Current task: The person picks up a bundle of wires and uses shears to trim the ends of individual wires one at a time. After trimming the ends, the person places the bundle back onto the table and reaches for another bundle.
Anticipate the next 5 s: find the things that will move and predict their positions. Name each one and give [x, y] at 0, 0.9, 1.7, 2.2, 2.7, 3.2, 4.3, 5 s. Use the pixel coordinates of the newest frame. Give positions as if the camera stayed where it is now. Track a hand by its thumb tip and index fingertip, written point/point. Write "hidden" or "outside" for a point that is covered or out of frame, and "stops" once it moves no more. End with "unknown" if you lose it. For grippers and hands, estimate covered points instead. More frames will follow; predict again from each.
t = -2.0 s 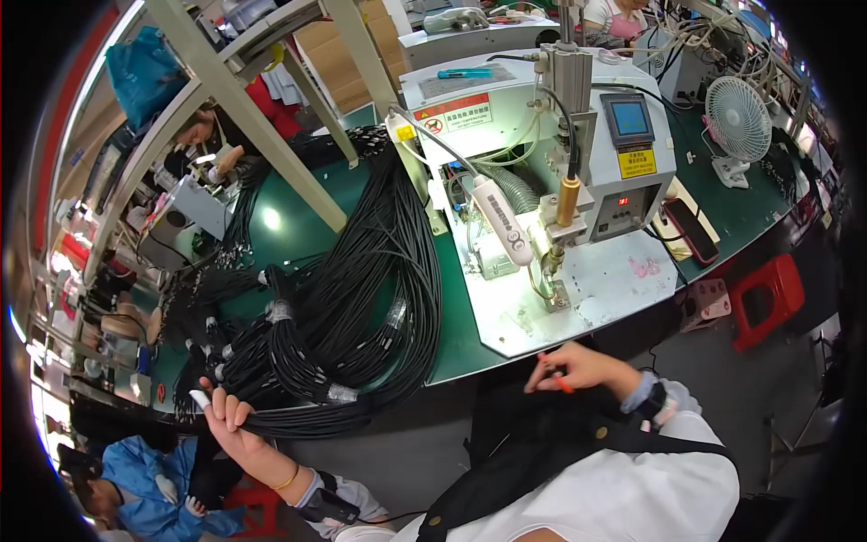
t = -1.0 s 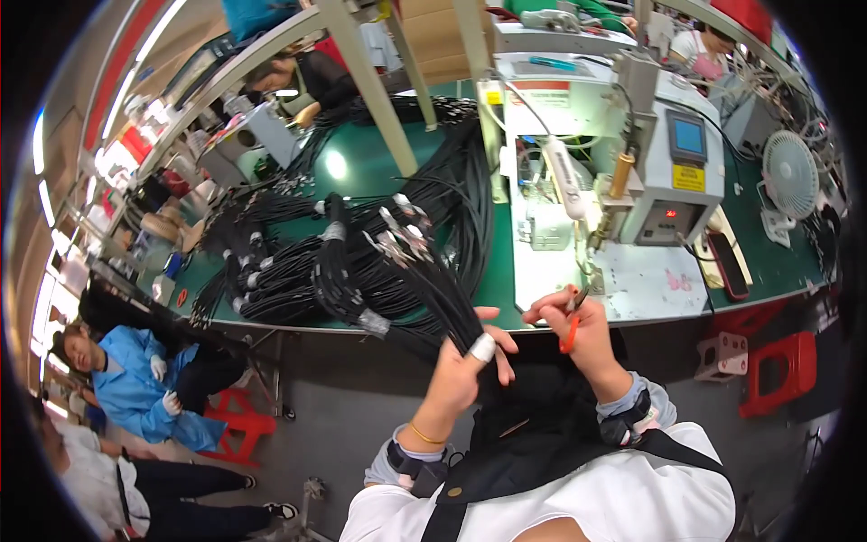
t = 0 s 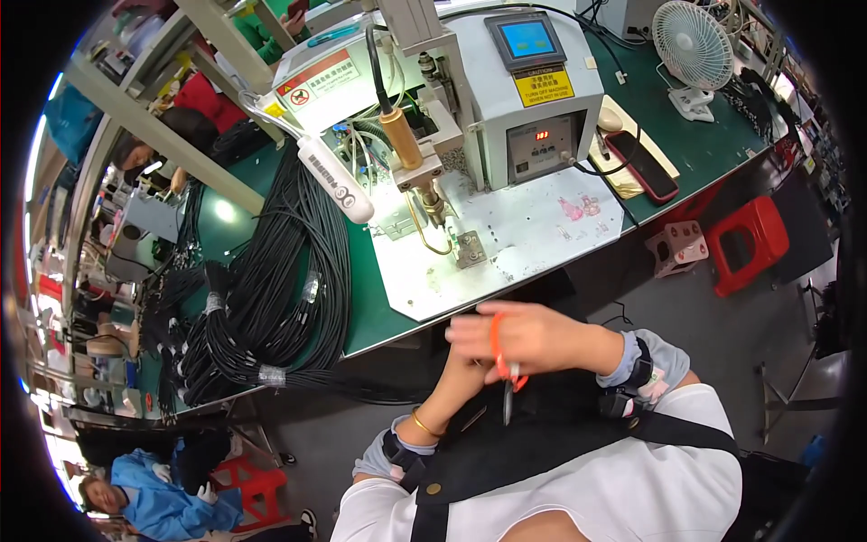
bundle of black wires with metal connectors: [400, 397] [430, 347] [413, 338] [414, 343] [408, 341] [396, 346] [406, 317] [407, 259]
orange-handled shears: [505, 366] [503, 308] [485, 342] [493, 347] [503, 342] [494, 337] [483, 335] [470, 234]
left hand: [500, 337]/[503, 325] [466, 333]/[460, 325] [456, 345]/[446, 333] [457, 345]/[447, 332] [450, 341]/[443, 331] [440, 343]/[433, 332] [438, 318]/[435, 309] [429, 258]/[434, 254]
right hand: [494, 359]/[471, 328] [474, 314]/[477, 309] [472, 335]/[461, 327] [477, 328]/[470, 324] [473, 327]/[470, 315] [480, 348]/[490, 327] [475, 341]/[499, 337] [456, 243]/[468, 250]

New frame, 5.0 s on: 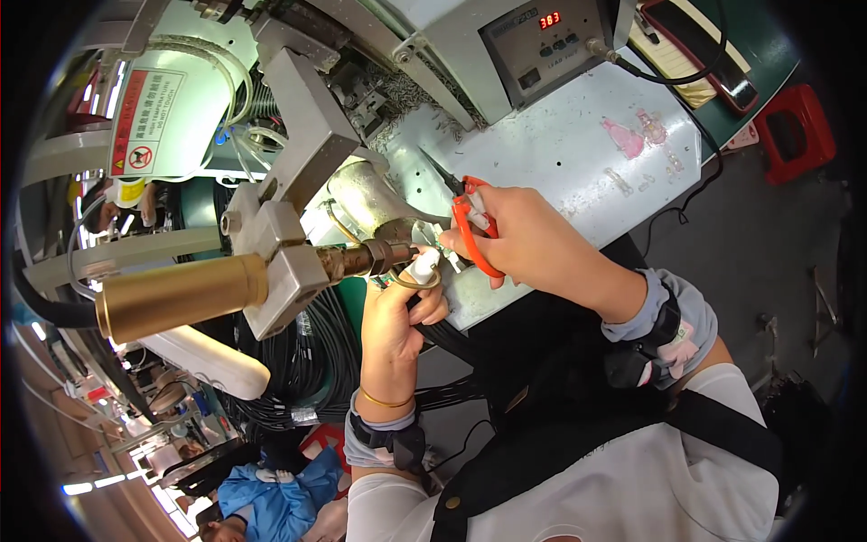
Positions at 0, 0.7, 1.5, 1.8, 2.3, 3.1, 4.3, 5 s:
bundle of black wires with metal connectors: [390, 275] [443, 337] [380, 288] [404, 361] [447, 372] [340, 404] [444, 399] [422, 376]
orange-handled shears: [469, 214] [468, 216] [484, 226] [547, 302] [520, 325] [540, 321] [500, 324] [502, 394]
left hand: [419, 263]/[427, 250] [419, 265]/[428, 249] [421, 279]/[436, 267] [450, 343]/[460, 326] [490, 360]/[491, 346] [338, 375]/[328, 371] [469, 366]/[462, 364] [471, 368]/[463, 354]
right hand: [450, 238]/[473, 237] [446, 238]/[473, 237] [462, 251]/[477, 251] [500, 292]/[512, 283] [491, 350]/[495, 338] [500, 327]/[500, 325] [477, 365]/[492, 382] [508, 366]/[480, 360]

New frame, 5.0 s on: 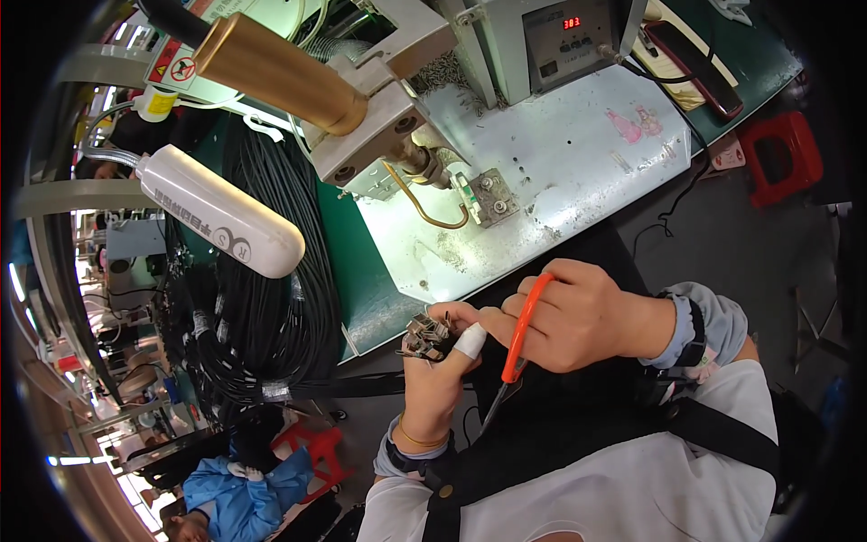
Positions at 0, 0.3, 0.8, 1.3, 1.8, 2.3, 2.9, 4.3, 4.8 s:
bundle of black wires with metal connectors: [428, 339] [450, 359] [419, 341] [419, 347] [399, 236] [458, 300] [459, 300] [459, 340] [473, 350]
orange-handled shears: [515, 352] [530, 316] [539, 317] [516, 315] [530, 232] [486, 183] [488, 184] [526, 286] [528, 285]
left hand: [479, 331]/[471, 317] [481, 322]/[467, 308] [474, 323]/[461, 308] [470, 323]/[452, 310] [444, 228]/[446, 224] [437, 216]/[438, 211] [441, 218]/[442, 216] [489, 320]/[483, 296] [510, 336]/[513, 313]
right hand: [521, 325]/[494, 314] [514, 315]/[503, 304] [513, 330]/[527, 308] [508, 328]/[538, 309] [507, 239]/[528, 241] [470, 198]/[488, 199] [472, 199]/[489, 200] [497, 299]/[499, 286] [499, 317]/[505, 303]

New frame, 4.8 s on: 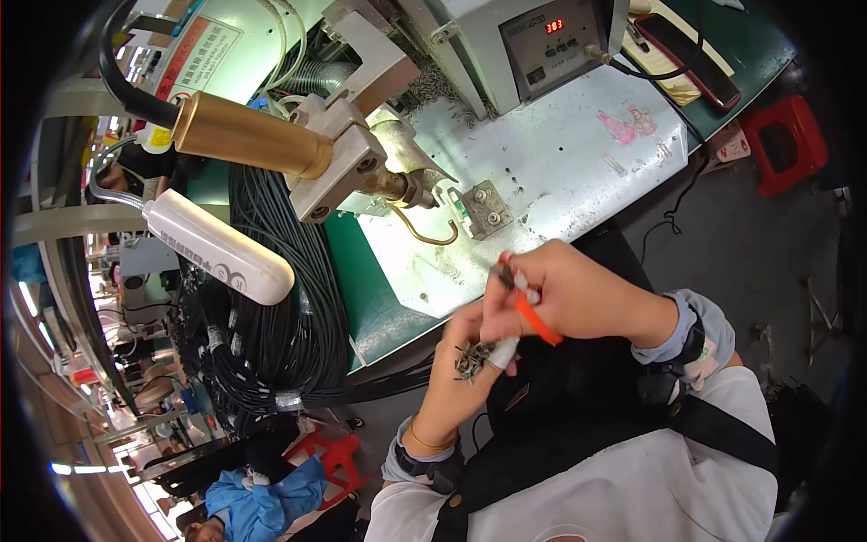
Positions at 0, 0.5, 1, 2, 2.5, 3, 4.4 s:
bundle of black wires with metal connectors: [473, 359] [454, 351] [440, 358] [473, 358] [476, 346] [441, 322] [423, 347]
orange-handled shears: [523, 295] [519, 301] [516, 306] [512, 290] [508, 280] [537, 330] [522, 326]
left hand: [509, 345]/[512, 322] [492, 347]/[494, 331] [476, 343]/[473, 335] [479, 330]/[481, 325] [481, 314]/[479, 315] [474, 322]/[471, 314] [466, 332]/[454, 322]
right hand: [495, 327]/[502, 313] [495, 320]/[512, 316] [480, 319]/[512, 357] [481, 301]/[500, 333] [480, 299]/[497, 325] [509, 320]/[483, 306] [511, 346]/[536, 319]

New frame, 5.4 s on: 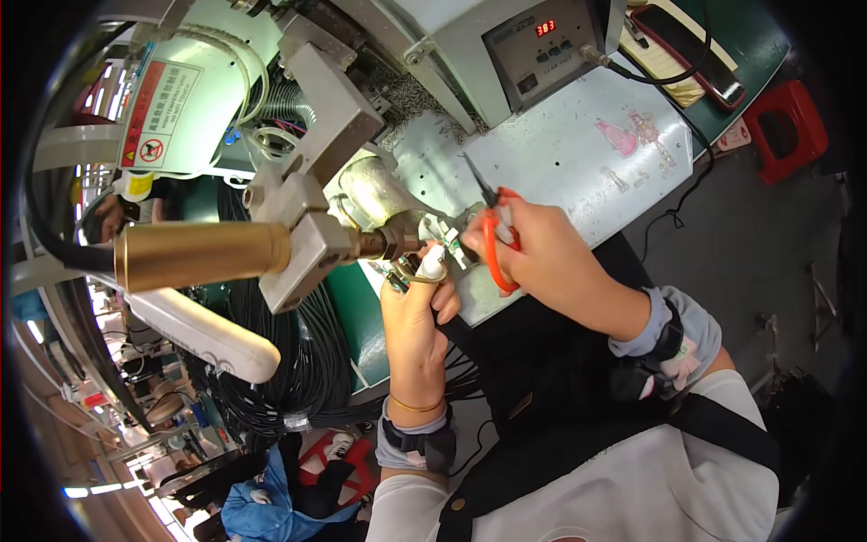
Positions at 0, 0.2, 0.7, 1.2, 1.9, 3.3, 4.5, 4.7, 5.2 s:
bundle of black wires with metal connectors: [398, 272] [400, 276] [453, 332] [398, 315] [447, 377] [455, 395] [415, 386] [414, 390] [410, 383]
orange-handled shears: [496, 224] [476, 215] [476, 223] [510, 251] [506, 310] [529, 363] [510, 349] stops
left hand: [432, 257]/[431, 250] [433, 256]/[431, 246] [433, 265]/[426, 248] [437, 296]/[440, 283] [473, 347]/[466, 342] [478, 361]/[460, 351] [461, 356]/[444, 343] stops
right hand: [480, 244]/[502, 241] [460, 233]/[480, 229] [459, 238]/[480, 233] [482, 272]/[496, 269] [478, 336]/[502, 357] [503, 353]/[496, 344] [501, 366]/[530, 341] [502, 362]/[528, 341] [496, 370]/[528, 347]

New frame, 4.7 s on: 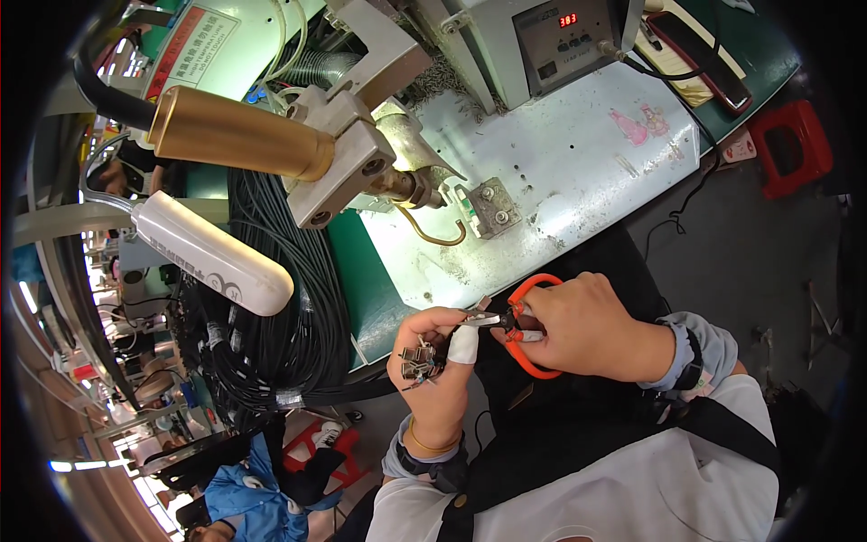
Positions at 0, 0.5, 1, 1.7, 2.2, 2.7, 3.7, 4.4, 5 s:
bundle of black wires with metal connectors: [421, 360] [418, 353] [420, 319] [460, 304] [462, 307] [399, 261] [407, 348] [471, 359] [443, 348]
orange-handled shears: [515, 322] [520, 327] [518, 315] [495, 183] [486, 192] [499, 205] [538, 346] [537, 333] [522, 284]
left hand: [466, 326]/[450, 314] [465, 327]/[451, 314] [459, 302]/[450, 290] [447, 226]/[444, 221] [450, 235]/[438, 223] [441, 250]/[442, 237] [451, 339]/[460, 326] [511, 345]/[508, 312] [482, 325]/[474, 319]
right hand: [511, 339]/[538, 320] [505, 346]/[537, 326] [507, 323]/[535, 316] [473, 201]/[490, 211] [482, 210]/[500, 212] [489, 219]/[503, 222] [514, 379]/[493, 352] [499, 347]/[497, 323] [497, 323]/[502, 327]

